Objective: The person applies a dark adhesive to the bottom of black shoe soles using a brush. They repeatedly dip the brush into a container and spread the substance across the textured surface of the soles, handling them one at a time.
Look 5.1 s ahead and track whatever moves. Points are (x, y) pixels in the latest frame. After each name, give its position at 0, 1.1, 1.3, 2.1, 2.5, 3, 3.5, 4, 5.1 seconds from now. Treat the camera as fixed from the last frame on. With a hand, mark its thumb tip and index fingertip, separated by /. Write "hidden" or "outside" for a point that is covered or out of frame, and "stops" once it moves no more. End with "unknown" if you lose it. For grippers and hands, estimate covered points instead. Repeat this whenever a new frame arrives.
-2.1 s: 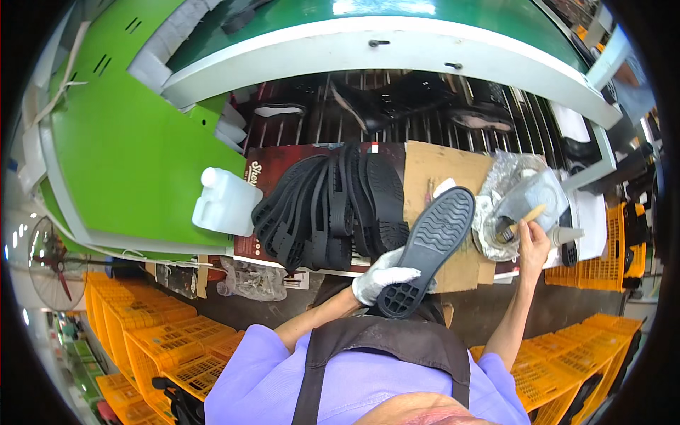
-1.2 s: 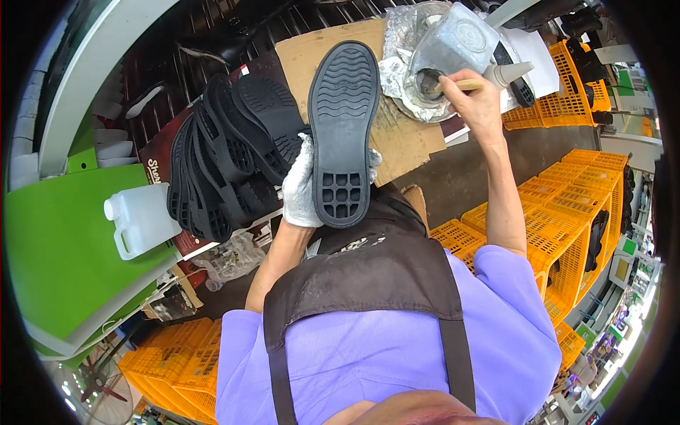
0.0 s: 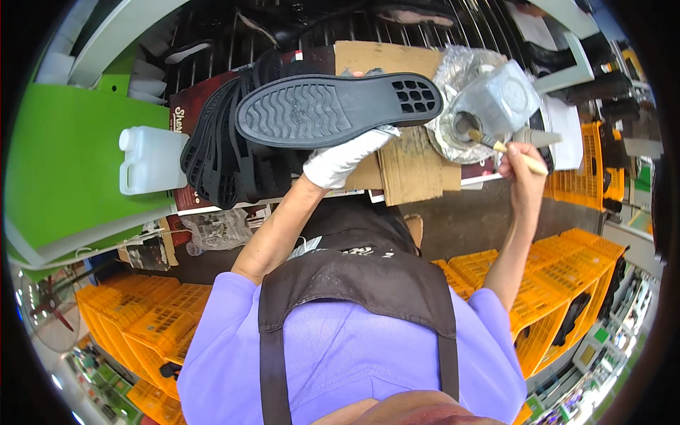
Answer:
wooden-handled glue brush: (508, 151) (455, 119) (453, 119) (347, 159) (365, 149) (413, 101) (423, 91) (384, 127) (344, 174)
black rubber shoe sole: (338, 109) (345, 129) (343, 131) (345, 123) (360, 117) (379, 137) (361, 150) (343, 141) (325, 158)
left hand: (393, 134)/(364, 76) (417, 142)/(398, 86) (412, 138)/(403, 96) (401, 142)/(381, 105) (403, 169)/(401, 150) (393, 204)/(394, 186) (339, 171)/(369, 163) (308, 137)/(350, 136) (314, 139)/(331, 131)
right hand: (512, 147)/(508, 147) (464, 123)/(462, 119) (458, 119)/(457, 118) (347, 165)/(351, 156) (363, 154)/(367, 145) (421, 102)/(417, 98) (424, 90)/(421, 89) (384, 131)/(381, 124) (356, 188)/(348, 170)

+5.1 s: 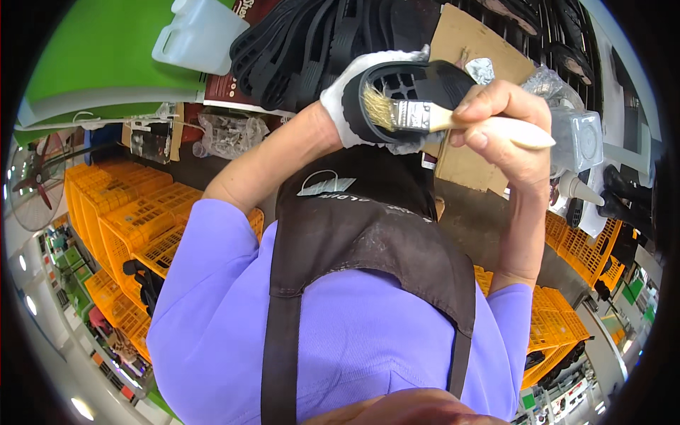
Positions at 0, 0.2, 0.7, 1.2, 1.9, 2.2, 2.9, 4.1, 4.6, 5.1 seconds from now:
wooden-handled glue brush: (455, 120) (445, 122) (465, 132) (464, 127) (512, 98) (503, 98) (474, 97) (496, 55) (416, 133) (401, 168)
black rubber shoe sole: (416, 98) (414, 119) (400, 126) (414, 109) (414, 112) (415, 106) (401, 104) (403, 90) (392, 85) (389, 71)
left hand: (416, 73)/(433, 75) (413, 102)/(434, 103) (395, 80)/(416, 106) (379, 47)/(432, 112) (393, 86)/(425, 87) (408, 112)/(419, 83) (365, 81)/(401, 88) (383, 102)/(397, 72) (344, 57)/(392, 76) (357, 52)/(397, 67)
right hand: (464, 140)/(458, 119) (459, 144)/(453, 119) (477, 152)/(476, 139) (476, 164)/(476, 146) (504, 101)/(508, 92) (494, 83)/(489, 94) (470, 120)/(468, 103) (494, 44)/(487, 56) (429, 156)/(417, 139) (403, 183)/(400, 168)

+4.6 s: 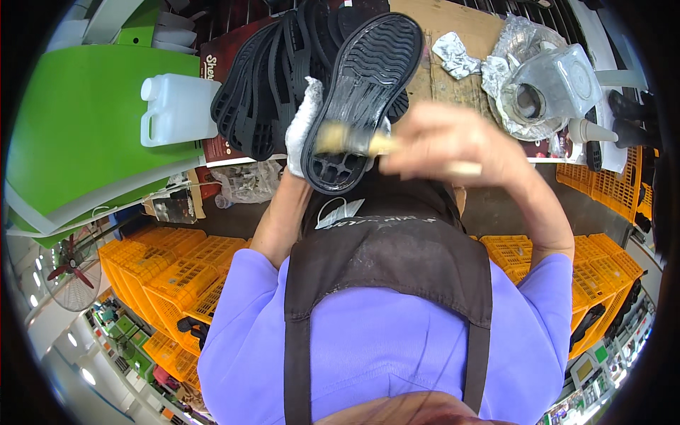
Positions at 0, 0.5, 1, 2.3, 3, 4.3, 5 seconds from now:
wooden-handled glue brush: (393, 147) (387, 188) (443, 16) (546, 73) (505, 94) (558, 120) (552, 130)
black rubber shoe sole: (361, 101) (354, 88) (362, 99) outside hidden hidden hidden
black rubber shoe sole: hidden hidden hidden hidden hidden (309, 67) (390, 82)
left hand: (307, 91)/(358, 93) (318, 81)/(360, 81) (324, 106)/(361, 92) unknown
right hand: (415, 164)/(395, 153) (393, 203)/(385, 189) (427, 16)/(428, 17) (572, 86)/(554, 77) (526, 97)/(509, 90) (558, 107)/(552, 113) (545, 130)/(545, 127)

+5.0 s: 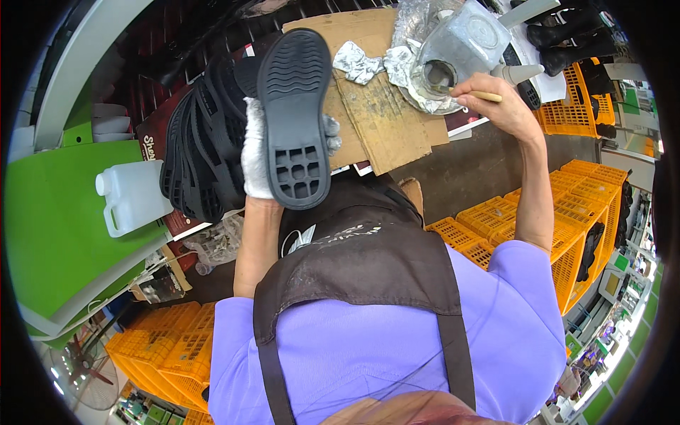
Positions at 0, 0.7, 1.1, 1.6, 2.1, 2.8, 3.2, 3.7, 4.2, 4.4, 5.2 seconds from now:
wooden-handled glue brush: (467, 92) (474, 89) (376, 113) (371, 107) (385, 100) (321, 145) (332, 119) (380, 52) (359, 91) (340, 110) (311, 163)
black rubber shoe sole: (294, 117) (272, 107) (288, 126) (284, 133) (286, 135) (307, 126) (317, 115) (336, 124) (306, 139) (297, 140) (273, 130)
left hand: (246, 107)/(316, 99) (335, 121)/(312, 78) (355, 122)/(311, 73) (347, 134)/(312, 85) (350, 129)/(331, 85) (328, 137)/(339, 140) (364, 153)/(355, 145) (338, 179)/(345, 143) (248, 129)/(311, 124) (236, 118)/(304, 110) (231, 101)/(272, 83)
right hand: (460, 96)/(460, 92) (494, 89)/(479, 85) (392, 117)/(382, 110) (384, 101)/(371, 103) (400, 93)/(386, 93) (330, 135)/(317, 138) (342, 112)/(328, 114) (391, 44)/(375, 52) (360, 81)/(350, 89) (340, 101)/(332, 108) (312, 158)/(306, 160)

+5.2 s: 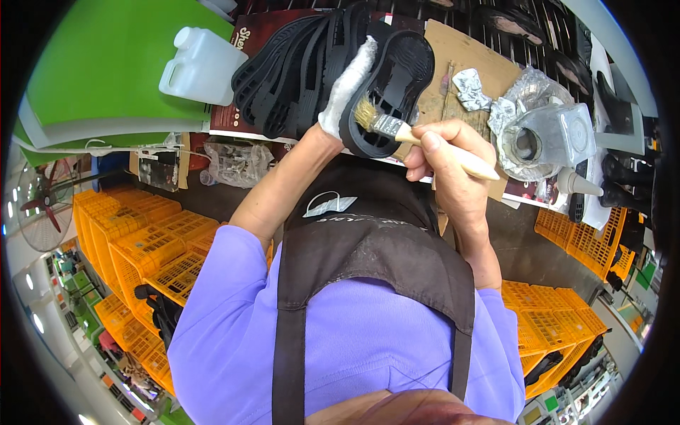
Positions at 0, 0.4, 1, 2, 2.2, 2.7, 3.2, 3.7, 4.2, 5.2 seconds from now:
wooden-handled glue brush: (421, 139) (416, 145) (400, 130) (497, 111) (516, 96) (509, 72) (457, 85) (358, 109) (449, 84) (376, 104)
black rubber shoe sole: (389, 93) (389, 109) (393, 131) (396, 99) (392, 60) (333, 47) (346, 74) (355, 84) (352, 88) (373, 87)
left hand: (371, 45)/(415, 57) (390, 65)/(417, 86) (407, 140)/(419, 142) (383, 53)/(412, 108) (364, 47)/(407, 64) (369, 72)/(384, 55) (413, 90)/(404, 48) (388, 103)/(400, 68) (407, 109)/(397, 56) (403, 118)/(400, 117)
right hand: (426, 136)/(416, 135) (423, 145)/(412, 140) (412, 147)/(400, 129) (491, 138)/(478, 121) (516, 112)/(496, 98) (514, 89)/(506, 74) (458, 98)/(460, 84) (349, 121)/(353, 110) (455, 87)/(448, 78) (374, 112)/(370, 100)

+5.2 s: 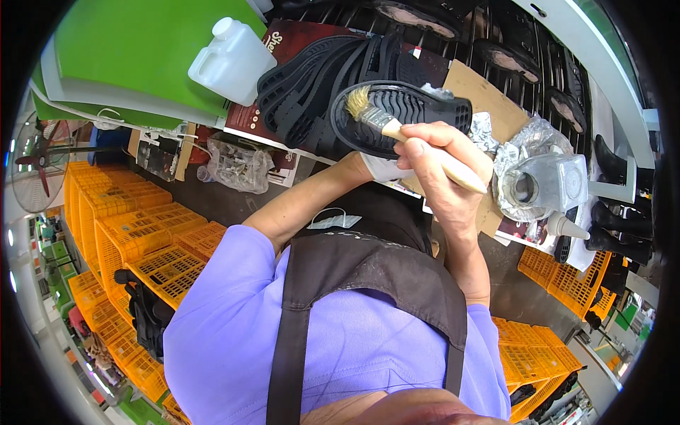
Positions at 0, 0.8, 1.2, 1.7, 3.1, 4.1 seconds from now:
wooden-handled glue brush: (412, 138) (482, 91) (464, 113) (460, 121) (477, 81) (452, 166)
black rubber shoe sole: (398, 117) (407, 140) (398, 139) (391, 122) (388, 124) (386, 115)
left hand: (422, 151)/(418, 150) (386, 158)/(415, 153) (371, 126)/(407, 135) (359, 96)/(401, 109) (379, 126)/(403, 114) (366, 102)/(403, 114)
right hand: (410, 145)/(407, 133) (479, 91)/(473, 82) (460, 114)/(455, 107) (452, 138)/(451, 120) (467, 81)/(462, 74) (457, 185)/(458, 167)

